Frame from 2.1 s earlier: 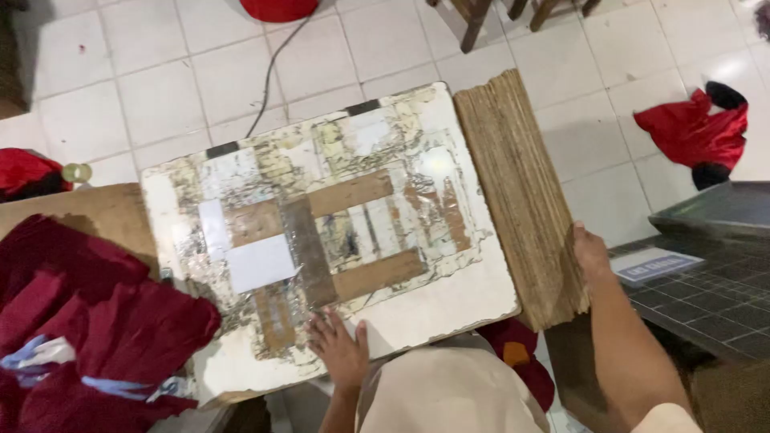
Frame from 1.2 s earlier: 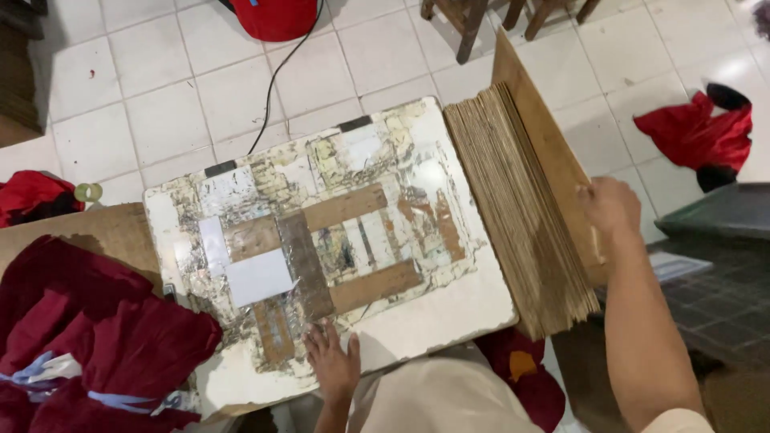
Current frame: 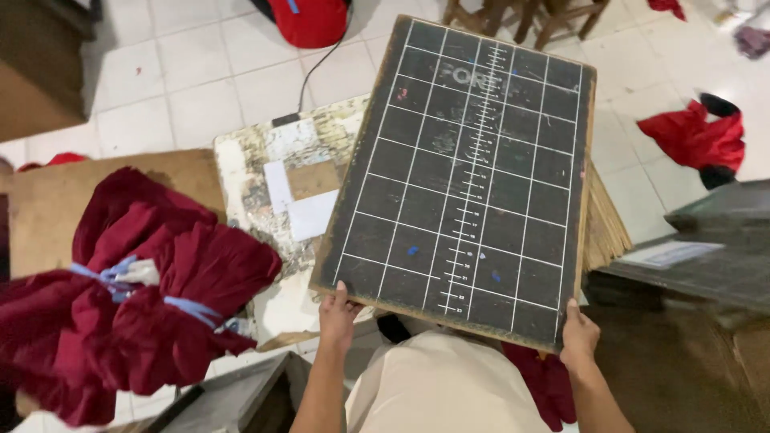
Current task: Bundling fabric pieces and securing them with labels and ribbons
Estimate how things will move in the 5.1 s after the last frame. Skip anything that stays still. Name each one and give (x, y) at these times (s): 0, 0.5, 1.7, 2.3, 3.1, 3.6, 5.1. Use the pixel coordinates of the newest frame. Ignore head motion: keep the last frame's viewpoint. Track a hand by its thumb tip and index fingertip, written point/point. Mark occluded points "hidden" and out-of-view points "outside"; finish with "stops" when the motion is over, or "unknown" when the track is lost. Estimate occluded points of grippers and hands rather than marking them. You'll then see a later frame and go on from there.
black grid board: (469, 174) (501, 196) (507, 209) (514, 179) stops
small tied maroon fabric bundle with labels: (192, 310) (192, 310) (192, 310) (285, 110) (394, 154) (490, 300) (506, 243)
large tied maroon fabric bundle with labels: (90, 277) (90, 277) (90, 277) (90, 277) (90, 277) (249, 51) (259, 62)
left hand: (342, 280)/(348, 286) (353, 254)/(352, 266) (285, 144)/(254, 122) (254, 138)/(230, 115) (290, 97)/(306, 90) (286, 45)/(288, 78) (504, 239)/(484, 212)
right hand: (574, 302)/(566, 316) (562, 349)/(555, 363) (549, 371)/(559, 378) (329, 189)/(342, 180) (345, 118)/(337, 135) (438, 211)/(428, 214) (507, 249)/(525, 238)

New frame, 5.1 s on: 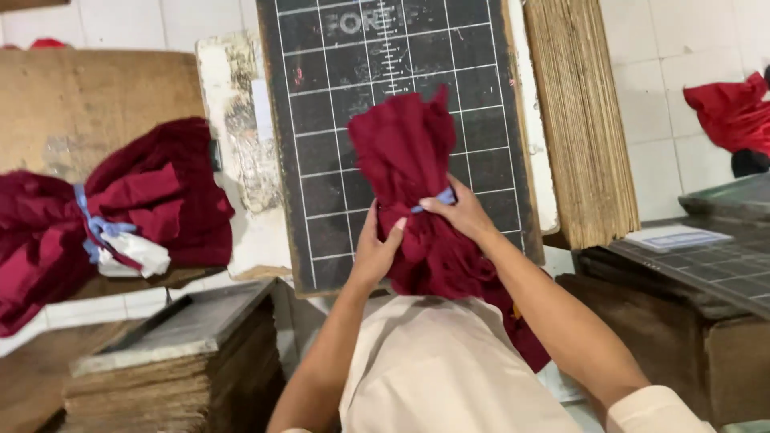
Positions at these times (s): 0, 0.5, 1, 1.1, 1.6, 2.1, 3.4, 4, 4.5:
small tied maroon fabric bundle with labels: (419, 198) (394, 208) (394, 199) (400, 188) (386, 190) (388, 193) stops
left hand: (406, 218)/(378, 194) (370, 285)/(360, 282) (416, 243)/(391, 219) (421, 247)/(403, 219) (363, 250)/(340, 220) (387, 260)/(384, 240) (384, 268)/(375, 264) (372, 263)/(367, 255) (369, 258)/(370, 254)
right hand: (422, 207)/(435, 175) (456, 223)/(446, 200) (418, 221)/(421, 196) (422, 224)/(431, 185) (423, 243)/(408, 223) (418, 255)/(415, 226) (478, 181)/(476, 180) (480, 185)/(477, 169) (475, 187)/(478, 189)

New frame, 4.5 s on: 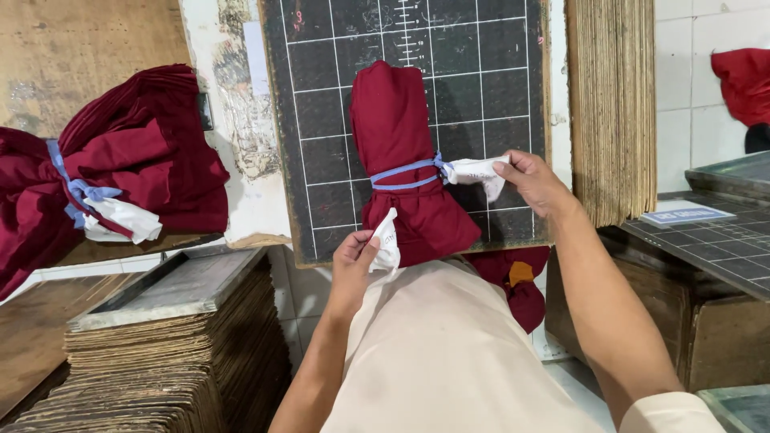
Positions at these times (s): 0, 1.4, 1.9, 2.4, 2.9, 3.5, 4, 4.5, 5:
left hand: (376, 239)/(376, 234) (402, 259)/(397, 242) (380, 267)/(354, 240) (380, 239)/(376, 246) (418, 250)/(422, 244) (415, 246)/(408, 249) (410, 249)/(405, 249) (405, 251)/(386, 245) (426, 258)/(392, 235)
right hand: (493, 165)/(496, 167) (493, 165)/(488, 158) (491, 170)/(493, 168) (493, 166)/(495, 169) (499, 164)/(504, 168) (496, 167)/(502, 169) (484, 182)/(489, 185) (484, 183)/(487, 186) (481, 180)/(483, 184)

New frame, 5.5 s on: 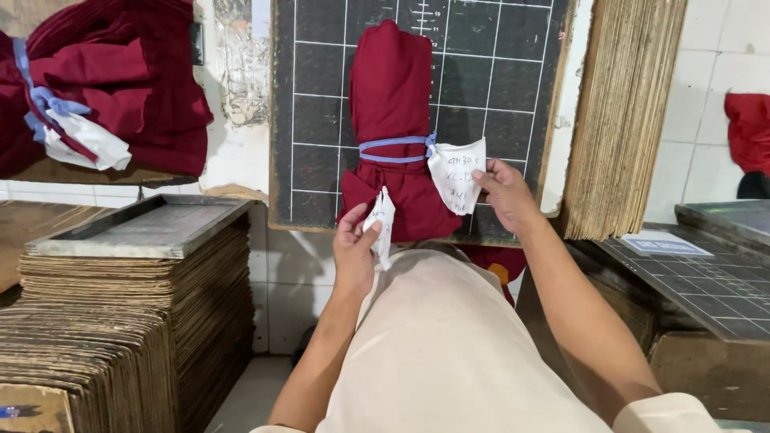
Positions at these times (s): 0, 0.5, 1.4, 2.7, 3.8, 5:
left hand: (380, 224)/(363, 206) (384, 230)/(365, 203) (379, 227)/(366, 203) (345, 218)/(337, 203) (342, 222)/(336, 210) (341, 225)/(336, 214)
right hand: (473, 173)/(476, 171) (453, 199)/(463, 174) (402, 213)/(390, 202) (451, 185)/(450, 185) (466, 179)/(474, 160) (494, 142)/(485, 129)

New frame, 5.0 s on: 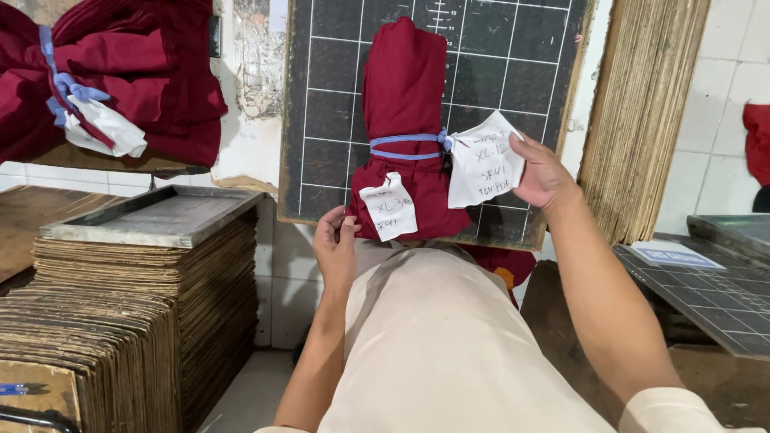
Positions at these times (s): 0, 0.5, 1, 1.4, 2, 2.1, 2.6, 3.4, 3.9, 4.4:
left hand: (349, 220)/(344, 208) (349, 220)/(344, 209) (351, 221)/(347, 209) (353, 220)/(348, 207) (352, 220)/(349, 208) (353, 220)/(349, 209) (352, 220)/(348, 207) (371, 214)/(367, 212) (360, 216)/(359, 214) (360, 215)/(358, 213)
right hand: (506, 141)/(497, 128) (504, 143)/(485, 137) (509, 158)/(490, 139) (512, 159)/(494, 141) (509, 162)/(489, 144) (509, 164)/(489, 146) (506, 167)/(483, 149) (498, 171)/(476, 151) (492, 173)/(468, 154) (481, 175)/(463, 157)

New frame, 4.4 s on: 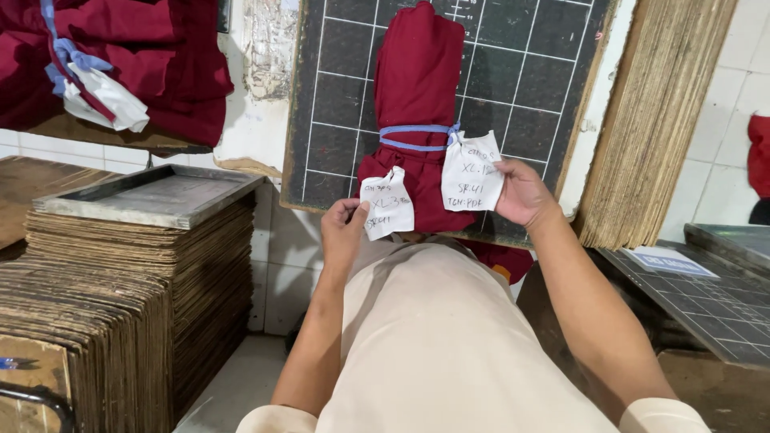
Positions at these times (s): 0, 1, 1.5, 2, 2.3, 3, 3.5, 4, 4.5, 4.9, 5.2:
small tied maroon fabric bundle with labels: (416, 127) (417, 127) (418, 125) (420, 126) (416, 127) (393, 120) (356, 111) (353, 108) (343, 105) stops
left hand: (366, 205)/(364, 203) (366, 203)/(366, 201) (362, 202)/(364, 202) (340, 208)/(343, 208) (350, 195)/(344, 184) (388, 161)/(388, 135) (329, 152)/(328, 134) (314, 120)/(326, 118) (320, 127)/(323, 102) (307, 104)/(309, 79) (310, 128)/(315, 104)
right hand: (493, 170)/(476, 151) (500, 150)/(473, 150) (512, 140)/(476, 143) (511, 156)/(509, 147) (485, 146)/(499, 124) (399, 123)/(422, 122) (345, 176)/(351, 159) (358, 132)/(357, 114) (346, 101)/(346, 103) (333, 104)/(339, 95) (353, 100)/(353, 99)

